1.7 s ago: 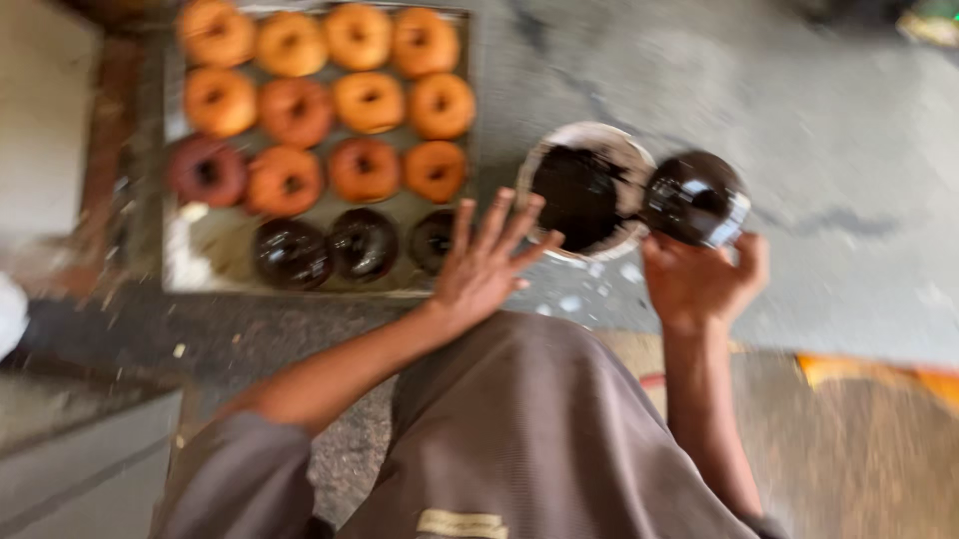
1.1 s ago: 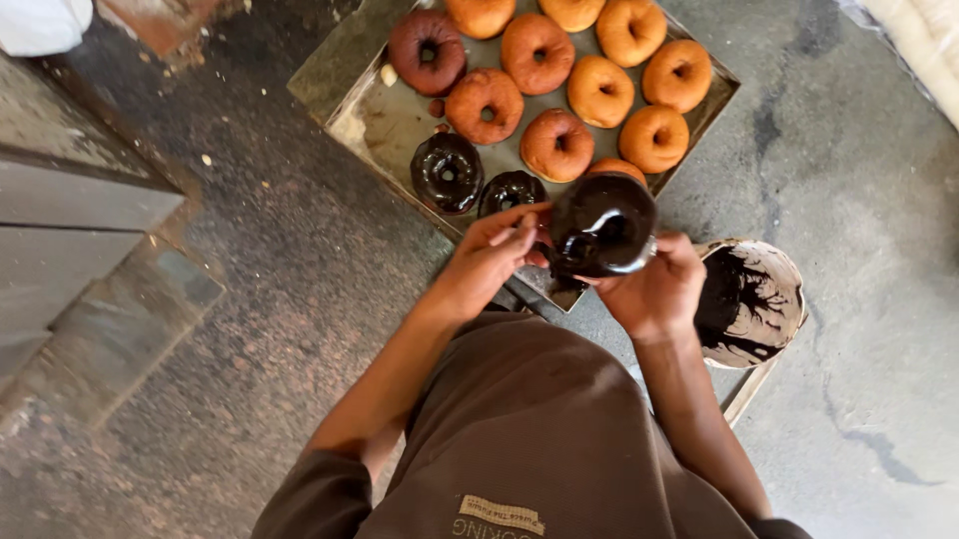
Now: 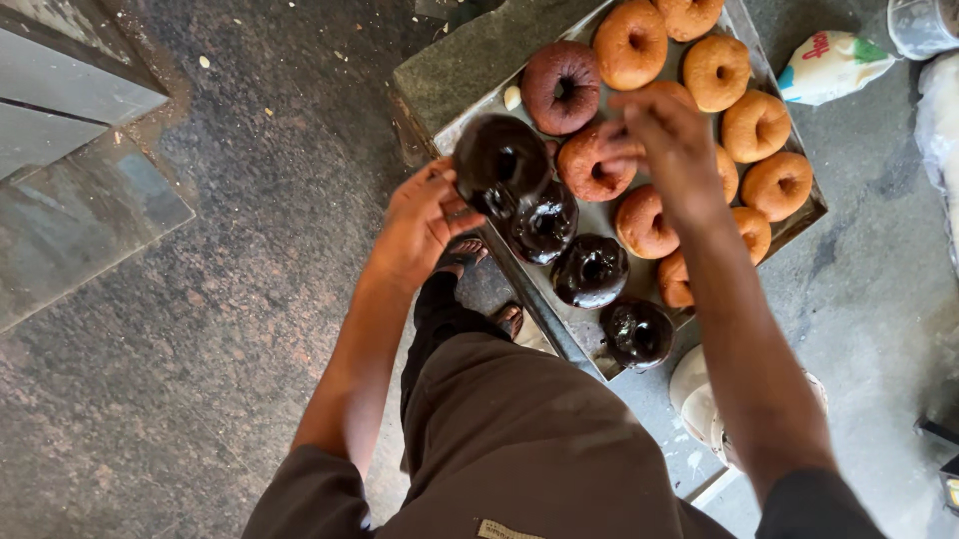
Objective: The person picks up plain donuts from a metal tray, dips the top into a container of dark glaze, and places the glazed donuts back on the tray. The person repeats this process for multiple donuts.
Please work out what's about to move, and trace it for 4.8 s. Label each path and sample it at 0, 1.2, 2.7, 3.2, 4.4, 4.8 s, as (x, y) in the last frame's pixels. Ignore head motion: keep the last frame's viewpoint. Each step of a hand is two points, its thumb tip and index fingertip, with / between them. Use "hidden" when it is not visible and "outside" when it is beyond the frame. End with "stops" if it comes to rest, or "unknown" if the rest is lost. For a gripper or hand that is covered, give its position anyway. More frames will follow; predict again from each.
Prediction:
chocolate-glazed donut: (501, 162) (690, 253) (602, 166) stops
dark reddish-brown donut: (563, 87) (563, 87) (563, 87) (599, 84) (745, 304) (770, 344)
left hand: (453, 176)/(469, 162) (639, 226)/(660, 225) (473, 125)/(461, 110) (609, 119)/(671, 53) (803, 285)/(820, 331) (798, 309)/(787, 323)
right hand: (631, 109)/(612, 103) (782, 247)/(743, 216) (675, 418)/(699, 421) (705, 444)/(716, 436) (750, 439)/(760, 421) (856, 454)/(843, 415)

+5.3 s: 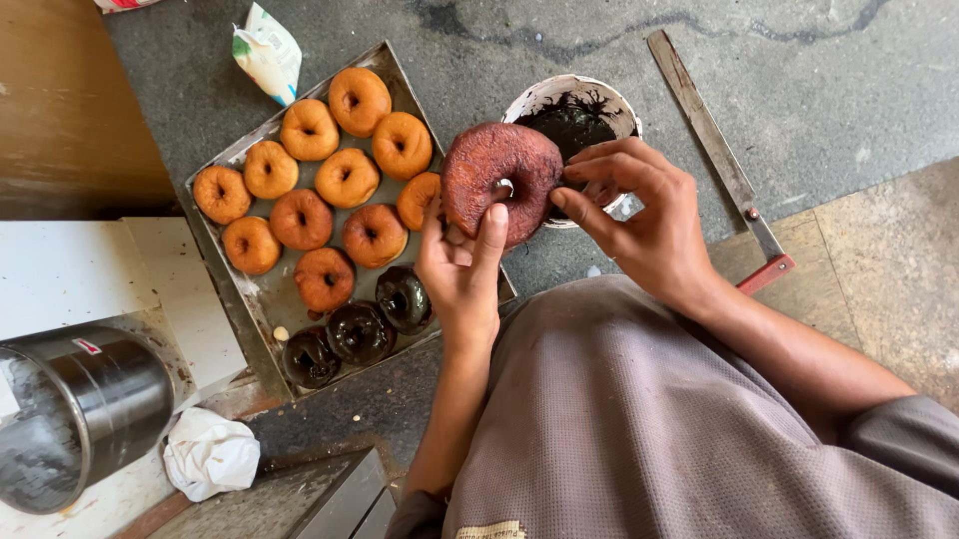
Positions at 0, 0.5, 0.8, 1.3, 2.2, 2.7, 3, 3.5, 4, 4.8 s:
dark reddish-brown donut: (502, 184) (514, 178) (530, 184) (522, 180) (528, 205) (523, 200) (527, 178) (523, 192) (531, 193) (581, 122)
left hand: (496, 213)/(475, 182) (512, 217)/(473, 174) (504, 208)/(494, 176) (480, 188)/(501, 167) (461, 214)/(501, 189) (501, 223)/(498, 184) (388, 211)/(401, 203) (357, 208)/(368, 203) (380, 217)/(390, 212) (501, 219)/(480, 187)
right hand: (560, 200)/(567, 176) (569, 196)/(575, 184) (592, 201)/(594, 193) (832, 347)/(852, 296) (561, 273)/(535, 233) (509, 260)/(483, 162) (514, 226)/(489, 147) (517, 230)/(497, 161) (534, 230)/(495, 172) (609, 151)/(576, 54)

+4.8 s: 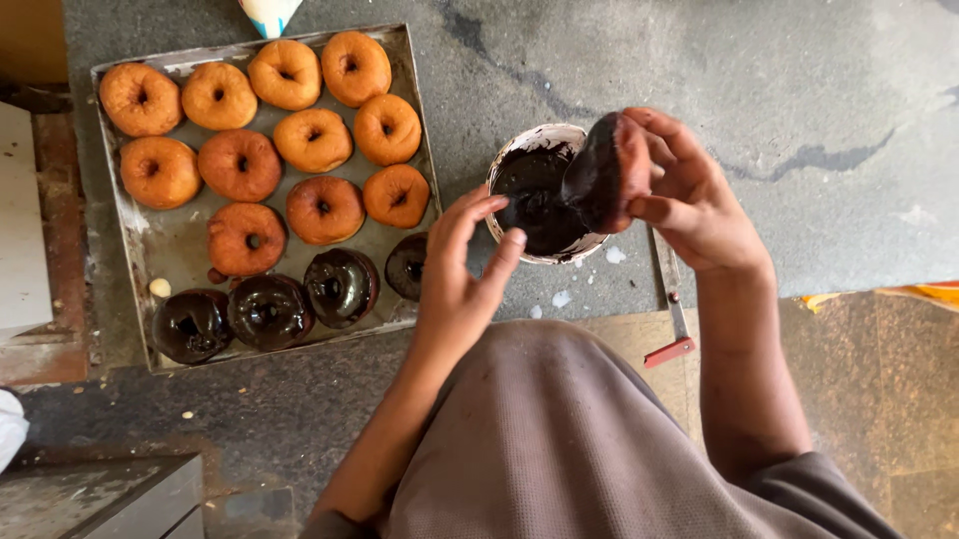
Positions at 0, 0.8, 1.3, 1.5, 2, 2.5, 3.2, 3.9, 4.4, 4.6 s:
dark reddish-brown donut: (608, 172) (625, 161) (597, 174) (602, 167) (605, 164) (615, 160) (633, 199) (637, 163) (634, 178) (633, 189)
left hand: (516, 238)/(496, 199) (502, 243)/(461, 192) (577, 248)/(536, 161) (604, 261)/(565, 164) (595, 262)/(559, 173) (531, 267)/(513, 202) (550, 179)/(567, 118) (555, 229)/(569, 209) (507, 301)/(501, 252) (525, 266)/(508, 243)
right hand: (637, 208)/(629, 112) (661, 201)/(659, 100) (634, 174)/(614, 124) (640, 163)/(610, 121) (660, 142)/(605, 132) (677, 141)/(623, 123) (672, 234)/(654, 135) (680, 188)/(657, 118) (699, 178)/(623, 149) (706, 186)/(617, 146)

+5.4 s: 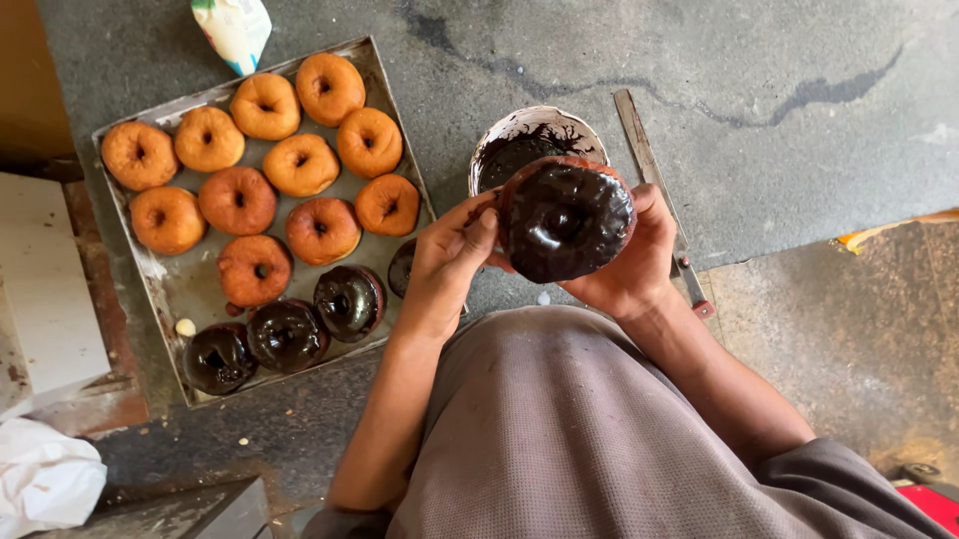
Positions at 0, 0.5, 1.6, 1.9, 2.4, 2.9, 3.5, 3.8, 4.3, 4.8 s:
dark reddish-brown donut: (565, 220) (575, 217) (528, 187) (525, 189) (558, 168) (557, 183) (564, 149) (606, 146) (585, 155) (536, 210)
left hand: (490, 220)/(515, 195) (505, 224)/(524, 211) (412, 221)/(427, 222) (397, 226)/(412, 224) (417, 221)/(433, 218) (559, 224)/(513, 148) (559, 251)/(527, 207) (500, 302)/(500, 218) (529, 231)/(512, 174) (472, 226)/(489, 225)
right hand: (628, 192)/(551, 172) (634, 184)/(566, 166) (534, 213)/(540, 182) (536, 223)/(538, 185) (607, 147)/(559, 145) (619, 154)/(561, 144) (650, 128)/(584, 111) (696, 122)/(626, 109) (652, 152)/(589, 145) (586, 163)/(531, 159)

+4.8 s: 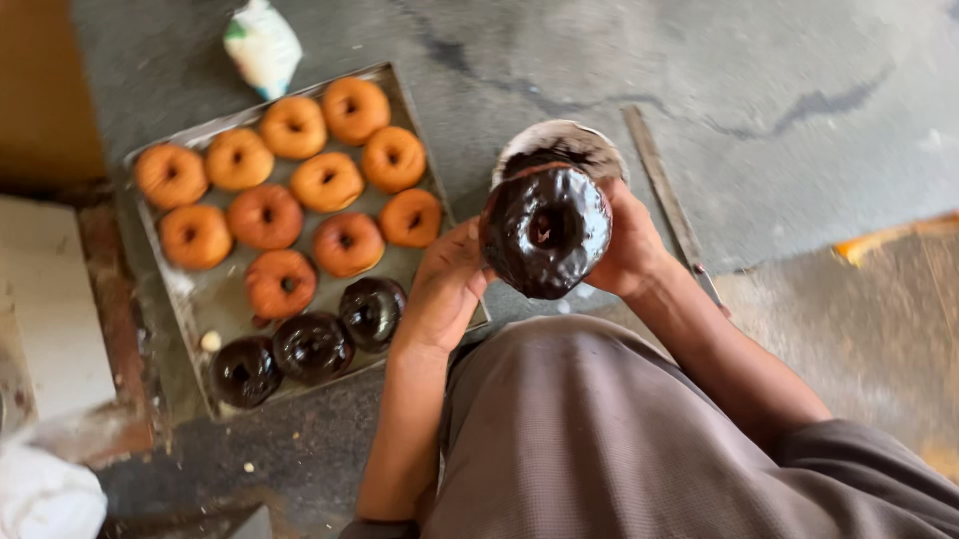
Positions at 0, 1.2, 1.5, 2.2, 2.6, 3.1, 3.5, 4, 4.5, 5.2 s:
dark reddish-brown donut: (545, 231) (200, 295) stops
orange-brown plain donut: (280, 284) (280, 284) (280, 284) (365, 259) (487, 216) (463, 232) (452, 265) (447, 265) (433, 257) (441, 267)
left hand: (485, 244)/(501, 244) (162, 340)/(155, 345) (332, 275)/(261, 235) (308, 286)/(331, 217) (453, 239)/(446, 206) (448, 240)/(435, 197) (396, 249)/(452, 218) (431, 248)/(438, 216) (410, 240)/(423, 210) (416, 249)/(431, 222)
right hand: (593, 186)/(540, 183) (497, 200)/(482, 224) (508, 189)/(492, 210) (507, 237)/(485, 218) (516, 231)/(510, 181) (501, 280)/(497, 219) (482, 316)/(468, 284) (471, 305)/(475, 292) (471, 313)/(464, 283) (469, 314)/(468, 299)

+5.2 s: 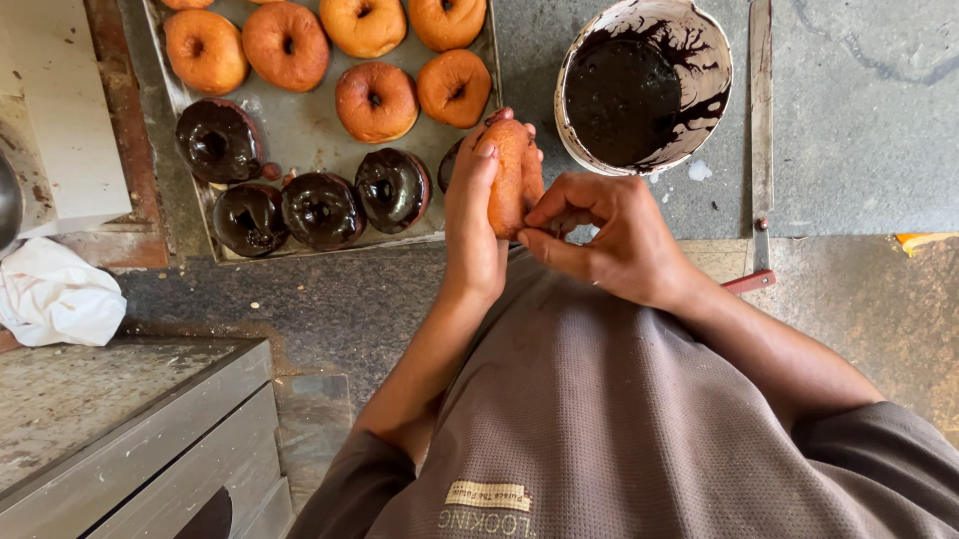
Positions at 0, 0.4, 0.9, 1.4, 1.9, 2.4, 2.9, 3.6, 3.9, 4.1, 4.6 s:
orange-brown plain donut: (506, 177) (513, 182) (502, 181) (500, 179) (516, 181) (508, 168) (525, 168) (534, 172) (508, 167) (514, 165) (532, 157)
left hand: (483, 151)/(505, 115) (484, 153)/(516, 123) (459, 148)/(514, 121) (475, 158)/(489, 120) (470, 153)/(521, 116) (540, 201)/(478, 116) (535, 204)/(511, 161) (515, 193)/(511, 164) (463, 176)/(472, 156) (501, 191)/(479, 148) (554, 205)/(503, 147)
right hand: (531, 244)/(533, 225) (532, 243)/(534, 230) (550, 234)/(544, 223) (534, 242)/(529, 225) (544, 242)/(539, 227) (551, 223)/(550, 204) (558, 204)/(559, 188) (558, 221)/(561, 203) (560, 255)/(567, 239) (554, 222)/(556, 203) (566, 212)/(570, 198)

